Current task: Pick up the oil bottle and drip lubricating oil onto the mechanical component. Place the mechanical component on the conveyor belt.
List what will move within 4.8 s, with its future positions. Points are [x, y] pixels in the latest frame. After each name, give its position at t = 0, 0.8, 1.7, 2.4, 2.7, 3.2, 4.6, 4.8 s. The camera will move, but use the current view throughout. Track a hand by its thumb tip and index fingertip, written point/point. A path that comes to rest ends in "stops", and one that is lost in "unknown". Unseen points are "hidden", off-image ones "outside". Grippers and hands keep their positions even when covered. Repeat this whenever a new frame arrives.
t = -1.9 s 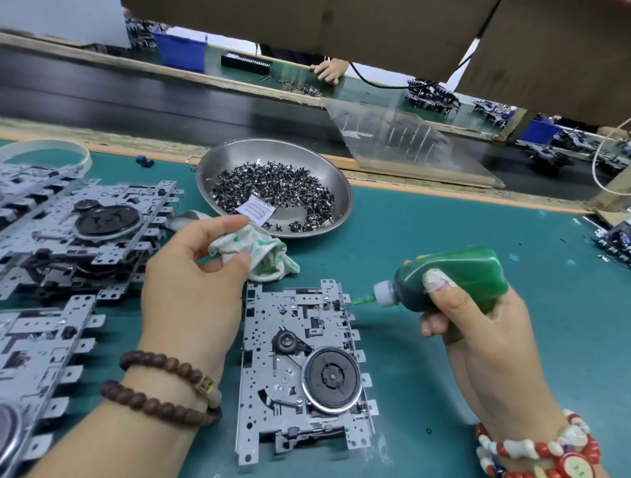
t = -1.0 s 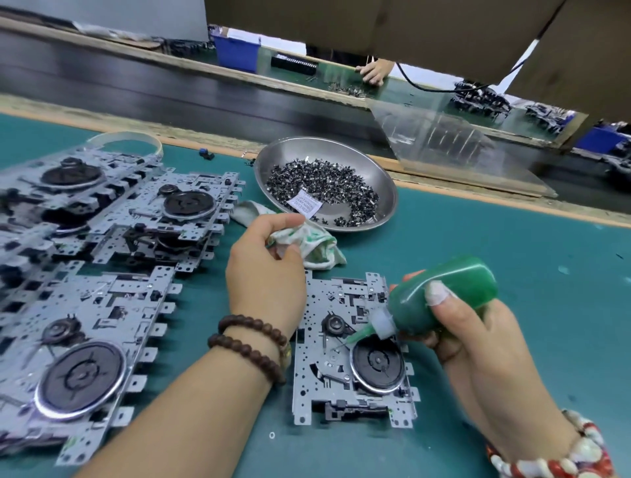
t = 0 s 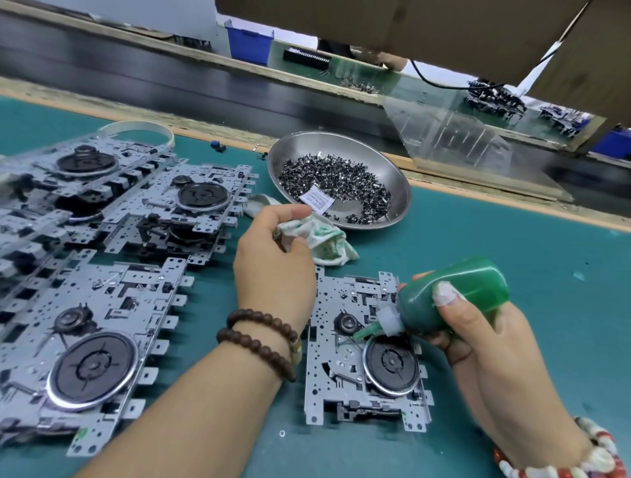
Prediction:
green oil bottle: [450, 297] [448, 297] [486, 315] [467, 316] [457, 318] stops
metal cassette mechanism with flywheel: [366, 350] [366, 350] [365, 347] [466, 119] [501, 52] [450, 149] [436, 112] [436, 112]
left hand: [299, 232]/[318, 210] [296, 232]/[317, 212] [332, 360]/[325, 303] [425, 142]/[441, 134] [455, 75]/[470, 70] [444, 143]/[442, 136] [466, 94]/[476, 101] [429, 93]/[450, 91]
right hand: [447, 297]/[406, 280] [451, 298]/[407, 286] [508, 300]/[463, 298] [446, 332]/[475, 294] [533, 248]/[533, 208] [473, 159]/[468, 162] [528, 122]/[511, 124] [522, 94]/[500, 94]

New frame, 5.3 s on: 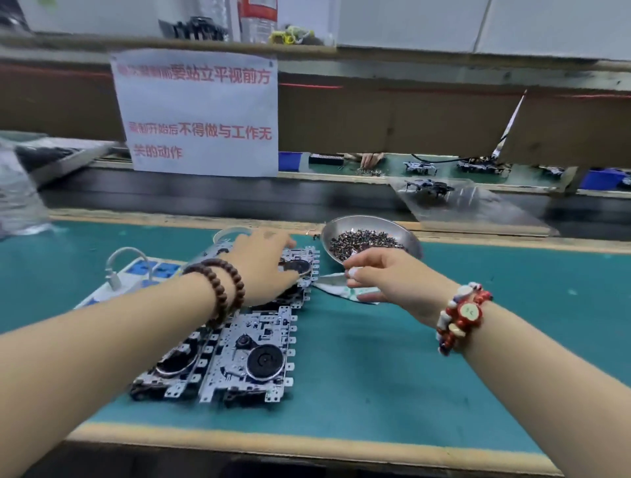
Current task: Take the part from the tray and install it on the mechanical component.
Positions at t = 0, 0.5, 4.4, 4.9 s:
metal cassette mechanism with flywheel: [251, 355] [260, 362] [373, 371] [374, 362]
left hand: [300, 268]/[297, 243] [254, 438]/[274, 324] [373, 324]/[365, 290] [369, 324]/[355, 292]
right hand: [347, 270]/[340, 264] [272, 345]/[292, 351] [366, 254]/[363, 258] [362, 288]/[359, 288]

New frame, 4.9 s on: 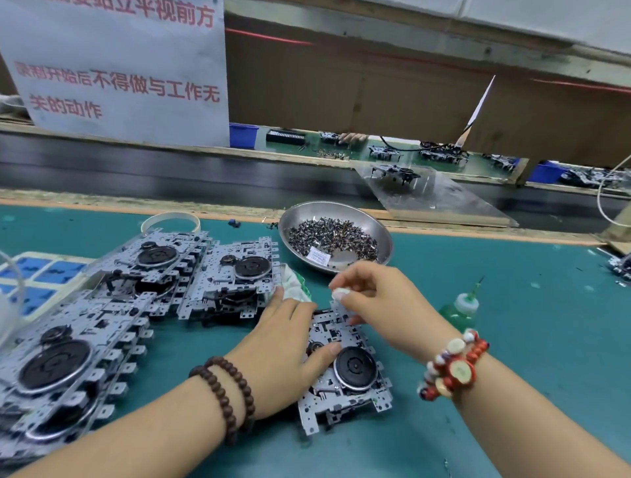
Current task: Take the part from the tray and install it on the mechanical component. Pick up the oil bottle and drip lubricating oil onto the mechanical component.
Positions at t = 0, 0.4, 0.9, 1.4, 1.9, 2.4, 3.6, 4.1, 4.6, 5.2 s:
green oil bottle: [457, 315] [457, 315] [457, 315] [457, 315] [457, 315] [457, 315] [457, 315] [457, 315] [449, 326] [447, 300]
metal cassette mechanism with flywheel: [340, 367] [347, 384] [347, 382] [346, 379] [346, 379] [347, 380] [349, 379] [348, 384] stops
left hand: [339, 336]/[322, 294] [343, 330]/[335, 297] [353, 306]/[360, 303] [355, 317]/[359, 319] [355, 317]/[354, 325] [355, 320]/[355, 327] [354, 322]/[358, 328] [354, 331]/[365, 334] [313, 331]/[320, 295] [293, 338]/[291, 317]
right hand: [331, 291]/[328, 292] [356, 315]/[359, 317] [358, 324]/[360, 323] [350, 330]/[348, 328] [348, 327]/[350, 326] [352, 335]/[348, 327] [355, 333]/[352, 323] [369, 343]/[370, 320] [425, 326]/[442, 306] [452, 295]/[445, 292]

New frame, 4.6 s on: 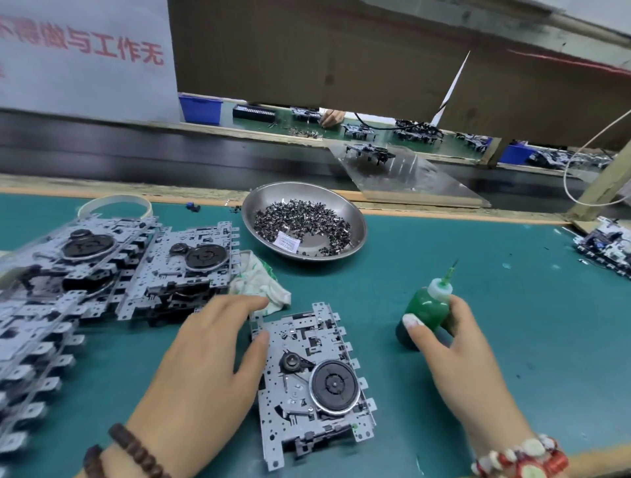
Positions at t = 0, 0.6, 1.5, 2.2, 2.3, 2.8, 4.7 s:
green oil bottle: [424, 315] [424, 289] [422, 309] [420, 310] [421, 311] [421, 311] hidden
metal cassette mechanism with flywheel: [312, 380] [312, 382] [322, 384] [324, 385] [324, 385] [324, 385] hidden
left hand: [276, 328]/[284, 286] [255, 335]/[253, 312] [273, 346]/[276, 312] [276, 343]/[277, 311] [286, 339]/[277, 310] [282, 346]/[279, 315] unknown
right hand: [399, 315]/[416, 293] [427, 283]/[420, 279] [428, 296]/[406, 294] [422, 295]/[403, 302] stops

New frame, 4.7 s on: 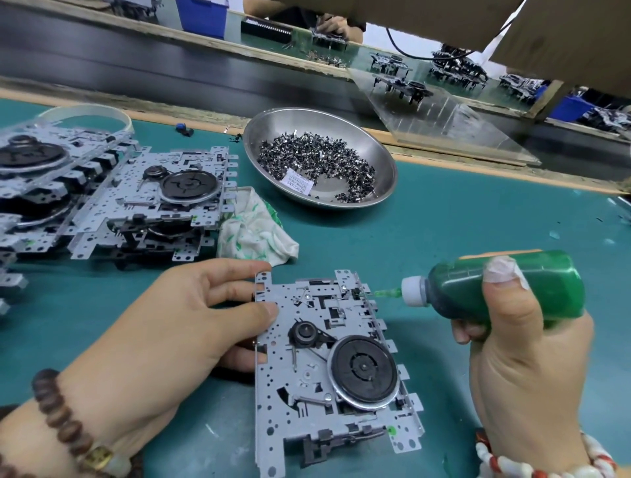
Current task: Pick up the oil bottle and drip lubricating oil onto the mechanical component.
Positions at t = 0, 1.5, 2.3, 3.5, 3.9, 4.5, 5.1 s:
green oil bottle: hidden [501, 286] [428, 308] [419, 300] hidden hidden hidden

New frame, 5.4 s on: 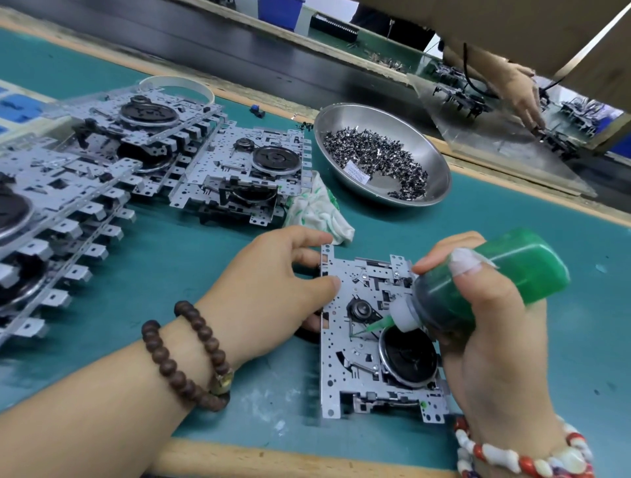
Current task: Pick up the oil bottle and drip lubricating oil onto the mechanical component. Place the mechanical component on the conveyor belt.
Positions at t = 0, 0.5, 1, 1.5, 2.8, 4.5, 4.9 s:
green oil bottle: [488, 281] [495, 283] [488, 282] [535, 284] [516, 319] hidden hidden
metal cassette mechanism with flywheel: [382, 335] [382, 334] [382, 335] [381, 338] [453, 187] [482, 123] [480, 123]
left hand: [340, 276]/[345, 234] [340, 277]/[345, 237] [340, 276]/[345, 234] [342, 276]/[345, 232] [419, 138]/[430, 105] [469, 124]/[471, 124] unknown
right hand: [451, 268]/[430, 276] [476, 258]/[441, 274] [458, 254]/[433, 273] [556, 255]/[457, 264] [491, 350]/[493, 294] [495, 140]/[492, 145] [495, 142]/[492, 145]

